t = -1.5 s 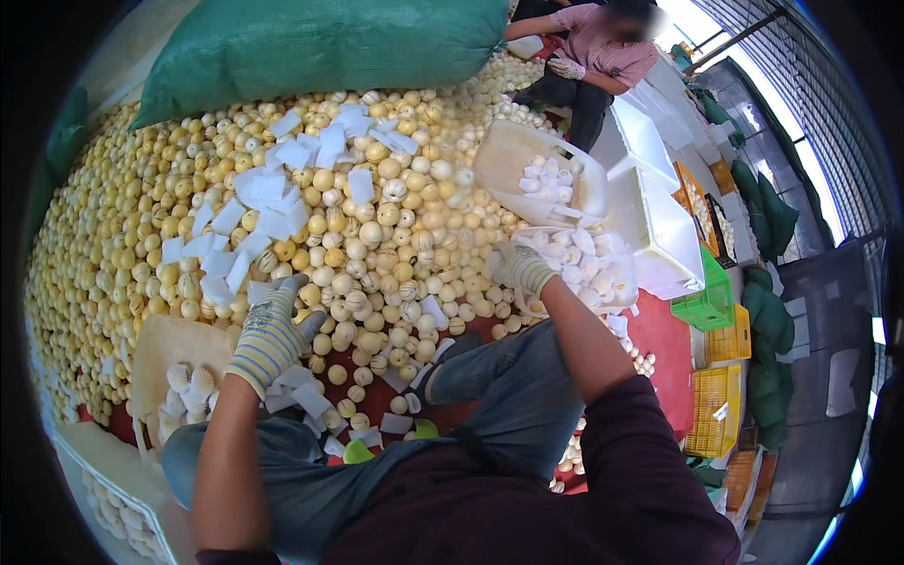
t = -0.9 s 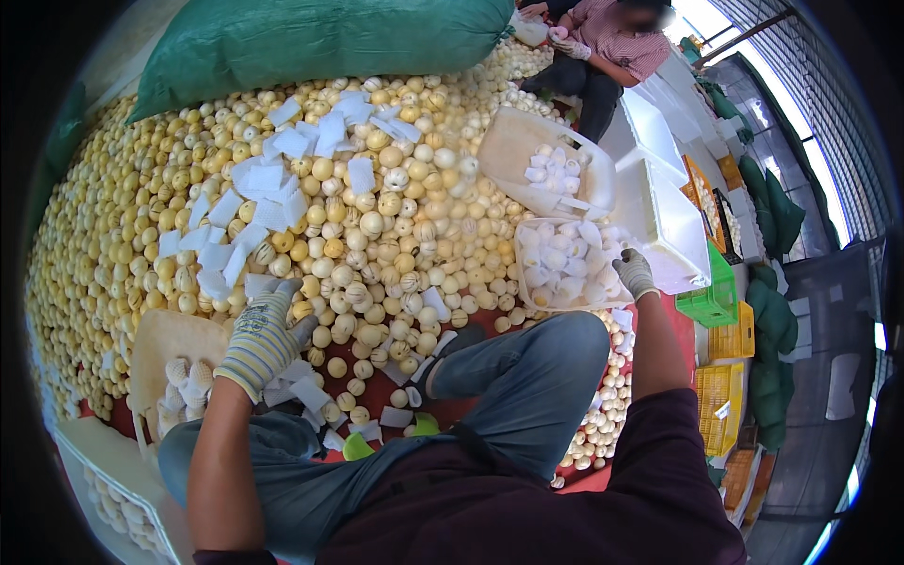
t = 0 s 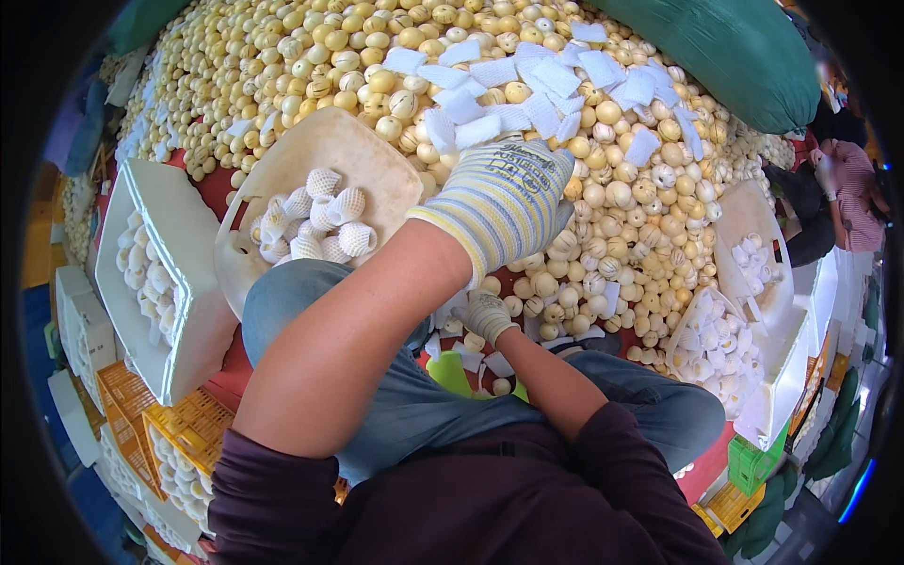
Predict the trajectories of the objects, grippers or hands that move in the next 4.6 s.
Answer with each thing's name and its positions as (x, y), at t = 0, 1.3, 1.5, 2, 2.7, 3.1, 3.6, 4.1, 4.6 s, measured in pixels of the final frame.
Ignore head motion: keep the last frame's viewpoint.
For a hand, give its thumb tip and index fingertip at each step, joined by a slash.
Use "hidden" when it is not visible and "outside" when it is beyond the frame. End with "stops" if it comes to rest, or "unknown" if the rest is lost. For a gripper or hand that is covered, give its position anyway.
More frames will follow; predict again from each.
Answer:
white foam net sleeve: hidden (609, 215) (596, 216) (576, 218) (591, 182) (600, 206) (676, 202) (684, 219) (618, 184)
round yellow fruit: hidden hidden hidden hidden (649, 183) (614, 183) (646, 219) (645, 228) (599, 179)
left hand: (564, 205)/(551, 164) (594, 199)/(586, 162) (584, 207)/(585, 160) (596, 235)/(604, 217) (597, 189)/(590, 171) (622, 166)/(611, 160) (663, 244)/(662, 168) (660, 262)/(666, 167) (615, 202)/(602, 147)
right hand: (456, 311)/(471, 290) (596, 225)/(601, 208) (621, 222)/(600, 209) (616, 199)/(587, 188) (637, 192)/(656, 178) (609, 215)/(643, 174) (701, 226)/(672, 185) (680, 240)/(697, 200) (629, 242)/(667, 196)

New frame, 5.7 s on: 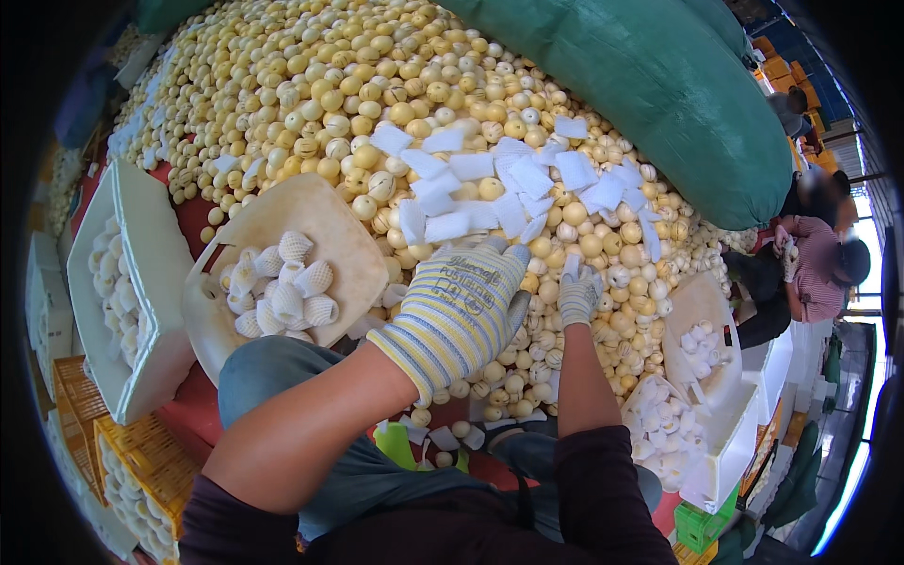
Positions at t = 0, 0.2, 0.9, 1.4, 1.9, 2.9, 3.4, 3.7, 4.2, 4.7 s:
white foam net sleeve: (572, 266) (544, 275) (548, 317) (523, 323) (513, 321) (538, 286) (563, 357) (618, 365) (585, 337) (567, 356)
round yellow fruit: hidden hidden hidden hidden hidden (574, 304) (549, 319) (573, 352) (554, 319) (559, 329)
left hand: (519, 296)/(517, 250) (517, 289)/(528, 246) (527, 316)/(556, 281) (522, 345)/(546, 306) (500, 314)/(516, 298) (527, 298)/(542, 257) (568, 327)/(557, 276) (582, 383)/(592, 289) (564, 344)/(559, 265) (556, 326)/(553, 284)
right hand: (563, 273)/(585, 265) (546, 285)/(547, 272) (548, 328)/(545, 301) (531, 330)/(522, 303) (511, 290)/(524, 262) (601, 299)/(574, 287) (541, 340)/(575, 330) (620, 366)/(593, 306) (576, 346)/(606, 317) (575, 341)/(591, 323)

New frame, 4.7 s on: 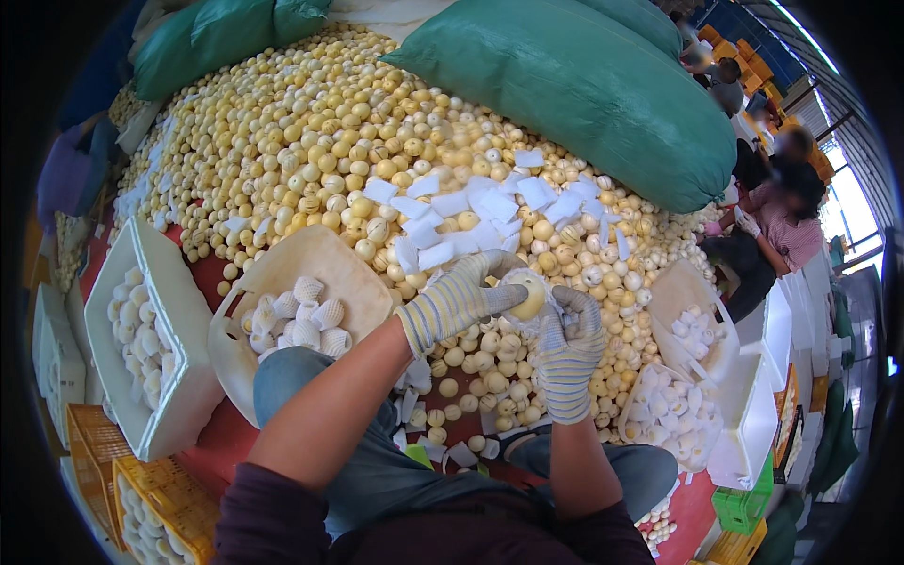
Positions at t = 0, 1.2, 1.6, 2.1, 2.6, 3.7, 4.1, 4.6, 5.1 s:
white foam net sleeve: (534, 314) hidden (287, 279) stops
round yellow fruit: (524, 295) hidden (287, 279) stops
white foam net sleeve: hidden hidden hidden hidden (532, 258) (491, 229) (472, 241) (518, 308) (564, 302)
round yellow fruit: hidden hidden hidden hidden hidden hidden (506, 282) (523, 288) (541, 309)
left hand: (524, 298)/(520, 273) (511, 321)/(510, 296) (473, 237)/(460, 220) (455, 215)/(450, 200) (504, 261)/(508, 227) (488, 239)/(494, 242) (470, 245)/(465, 236) (534, 290)/(524, 267) (547, 317)/(555, 267)
right hand: (545, 311)/(553, 293) (490, 307)/(468, 295) (435, 317)/(437, 309) (460, 297)/(460, 294) (542, 280)/(537, 267) (460, 348)/(466, 337) (505, 292)/(512, 267) (513, 313)/(538, 275) (578, 317)/(542, 276)

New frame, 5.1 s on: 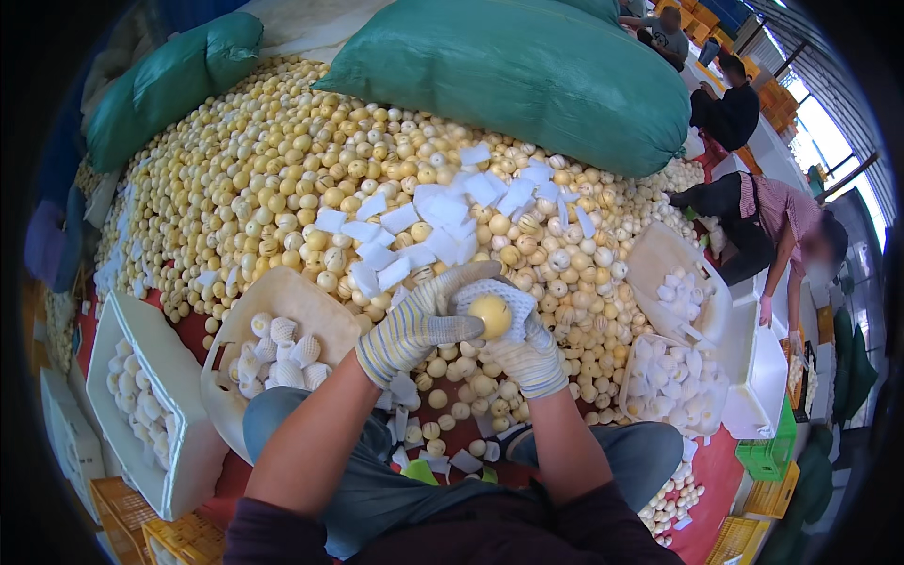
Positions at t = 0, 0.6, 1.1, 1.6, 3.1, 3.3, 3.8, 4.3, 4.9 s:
round yellow fruit: (489, 315) (492, 333) hidden hidden hidden hidden hidden hidden hidden
white foam net sleeve: hidden hidden hidden hidden (392, 249) (399, 249) (414, 249) (492, 310) (473, 323)
left hand: (486, 327)/(494, 270) (488, 361)/(503, 277) (495, 342)/(487, 309) (471, 309)/(472, 293) (399, 254)/(388, 232) (403, 256)/(395, 234) (405, 252)/(402, 234) (466, 267)/(480, 272) (467, 267)/(484, 287)
right hand: (530, 315)/(490, 278) (535, 335)/(534, 287) (510, 311)/(482, 306) (508, 175)/(492, 176) (449, 272)/(458, 274) (423, 272)/(440, 267) (464, 287)/(474, 270) (467, 305)/(501, 262) (498, 286)/(498, 276)

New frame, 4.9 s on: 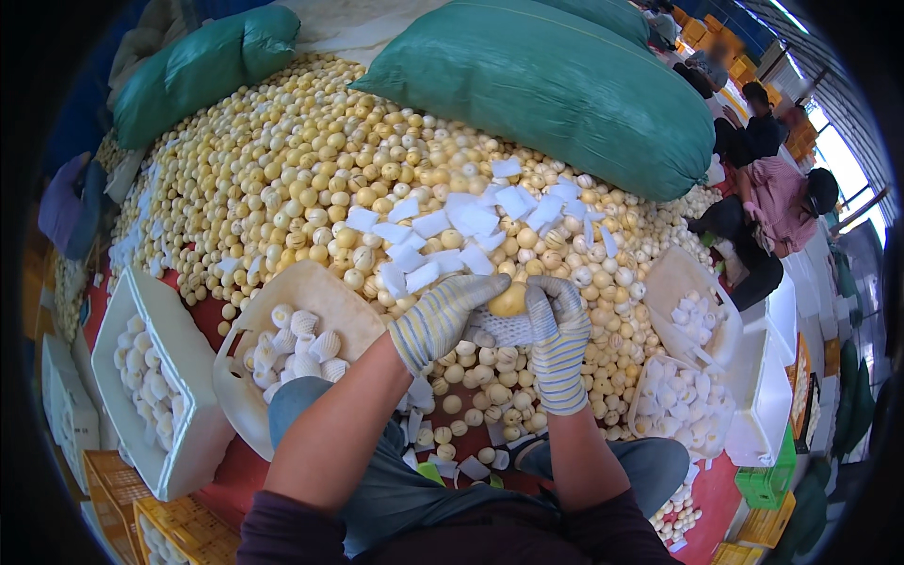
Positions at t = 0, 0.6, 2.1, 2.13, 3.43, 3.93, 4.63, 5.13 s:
white foam net sleeve: hidden hidden (437, 244) (441, 243) (492, 310) (427, 298) (192, 498) (419, 221)
round yellow fruit: hidden hidden hidden hidden (535, 297) (397, 273) hidden hidden
left hand: (502, 274)/(513, 294) (487, 264)/(483, 261) (421, 231)/(428, 221) (426, 232)/(433, 222) (484, 300)/(481, 278) (398, 301)/(391, 269) (180, 516)/(185, 499) (381, 202)/(390, 190)
right hand: (529, 294)/(528, 284) (537, 199)/(527, 191) (469, 289)/(485, 284) (471, 289)/(488, 284) (547, 314)/(548, 270) (510, 274)/(513, 235) (557, 328)/(553, 318) (555, 363)/(555, 358)

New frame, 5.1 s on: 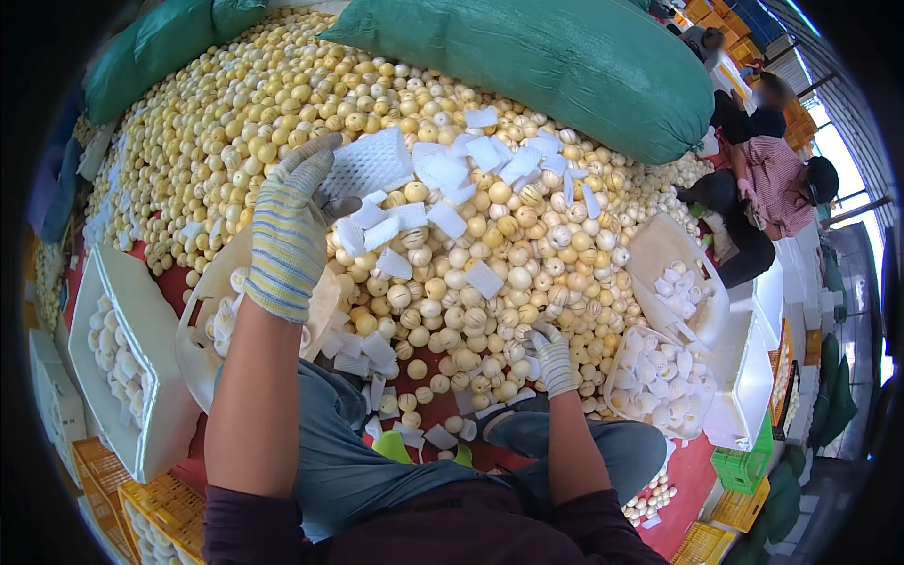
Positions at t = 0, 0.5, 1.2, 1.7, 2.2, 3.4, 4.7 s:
white foam net sleeve: (366, 165) (393, 172) (451, 288) (153, 421) (198, 525) (422, 216) (536, 305)
round yellow fruit: hidden (509, 223) (469, 266) (143, 434) hidden hidden hidden
round yellow fruit: hidden hidden hidden hidden hidden (583, 242) (504, 300)
left hand: (319, 144)/(335, 131) (367, 152)/(376, 147) (464, 289)/(460, 237) (137, 442)/(142, 429) (188, 533)/(191, 513) (400, 201)/(404, 187) (508, 323)/(511, 257)
right hand: (530, 329)/(529, 323) (509, 239)/(508, 215) (498, 241)/(461, 246) (544, 280)/(523, 281) (548, 298)/(539, 297) (577, 253)/(591, 235) (573, 307)/(543, 262)

